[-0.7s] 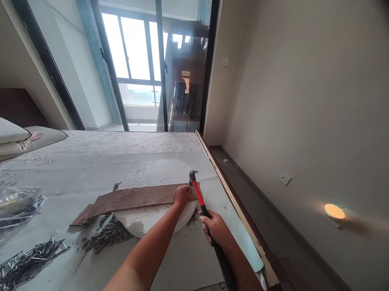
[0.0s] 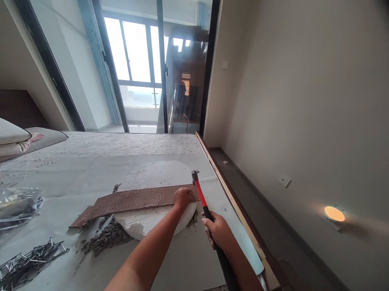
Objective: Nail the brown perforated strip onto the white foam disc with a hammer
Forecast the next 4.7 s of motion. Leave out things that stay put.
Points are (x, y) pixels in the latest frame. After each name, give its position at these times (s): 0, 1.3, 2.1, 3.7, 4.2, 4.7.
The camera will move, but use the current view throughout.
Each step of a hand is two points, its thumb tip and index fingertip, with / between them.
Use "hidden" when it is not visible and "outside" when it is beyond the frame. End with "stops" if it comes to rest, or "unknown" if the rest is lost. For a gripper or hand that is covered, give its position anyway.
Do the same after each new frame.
red and black claw hammer: (207, 212) (202, 214) (203, 215) (204, 277) (181, 270) (182, 266)
left hand: (192, 190)/(192, 194) (181, 184)/(184, 187) (165, 208)/(169, 203) (176, 195)/(178, 196) (176, 195)/(178, 195) (169, 203)/(171, 197)
right hand: (203, 217)/(200, 214) (199, 221)/(196, 218) (200, 222)/(198, 219) outside/(208, 276) (196, 279)/(189, 268) (194, 271)/(192, 265)

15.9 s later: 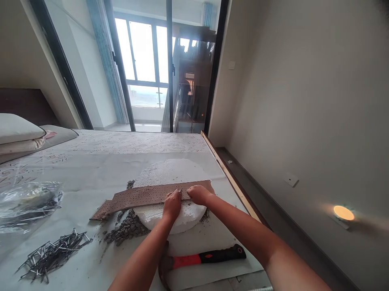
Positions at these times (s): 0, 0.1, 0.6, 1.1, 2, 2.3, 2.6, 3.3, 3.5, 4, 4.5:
right hand: (192, 195)/(190, 196) (188, 196)/(188, 198) (197, 187)/(195, 187) (203, 191)/(200, 193) (187, 191)/(187, 195) (185, 192)/(183, 198) (182, 191)/(182, 196) (206, 192)/(203, 194) (206, 190)/(203, 190) (203, 183)/(202, 183) (186, 193)/(187, 193)

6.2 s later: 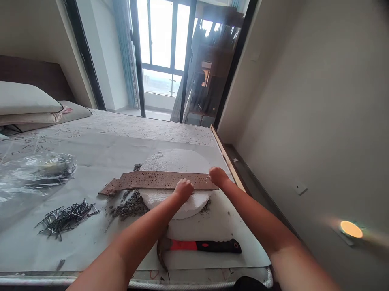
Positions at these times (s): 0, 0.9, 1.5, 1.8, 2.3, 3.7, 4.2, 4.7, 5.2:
small handful of nails: (190, 185) (191, 186) (182, 189) (182, 190) (182, 189) (136, 233) (129, 230) (123, 227) (118, 225)
left hand: (186, 191)/(190, 192) (194, 185)/(194, 184) (184, 187)/(183, 183) (184, 187)/(183, 184) (184, 189)/(184, 184) (141, 228)/(141, 219) unknown
right hand: (211, 176)/(211, 175) (196, 183)/(195, 183) (209, 182)/(208, 183) (208, 182)/(207, 183) (207, 176)/(207, 176) (180, 263)/(176, 265) (183, 272)/(178, 277) (182, 271)/(178, 276) (184, 271)/(181, 275)

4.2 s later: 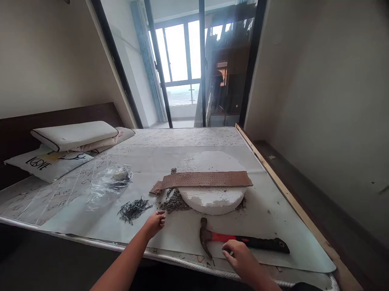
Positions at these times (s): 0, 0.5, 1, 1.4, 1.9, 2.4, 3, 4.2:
small handful of nails: (177, 215) (172, 213) (168, 212) (170, 214) (171, 218) (171, 222) (174, 225) (174, 222)

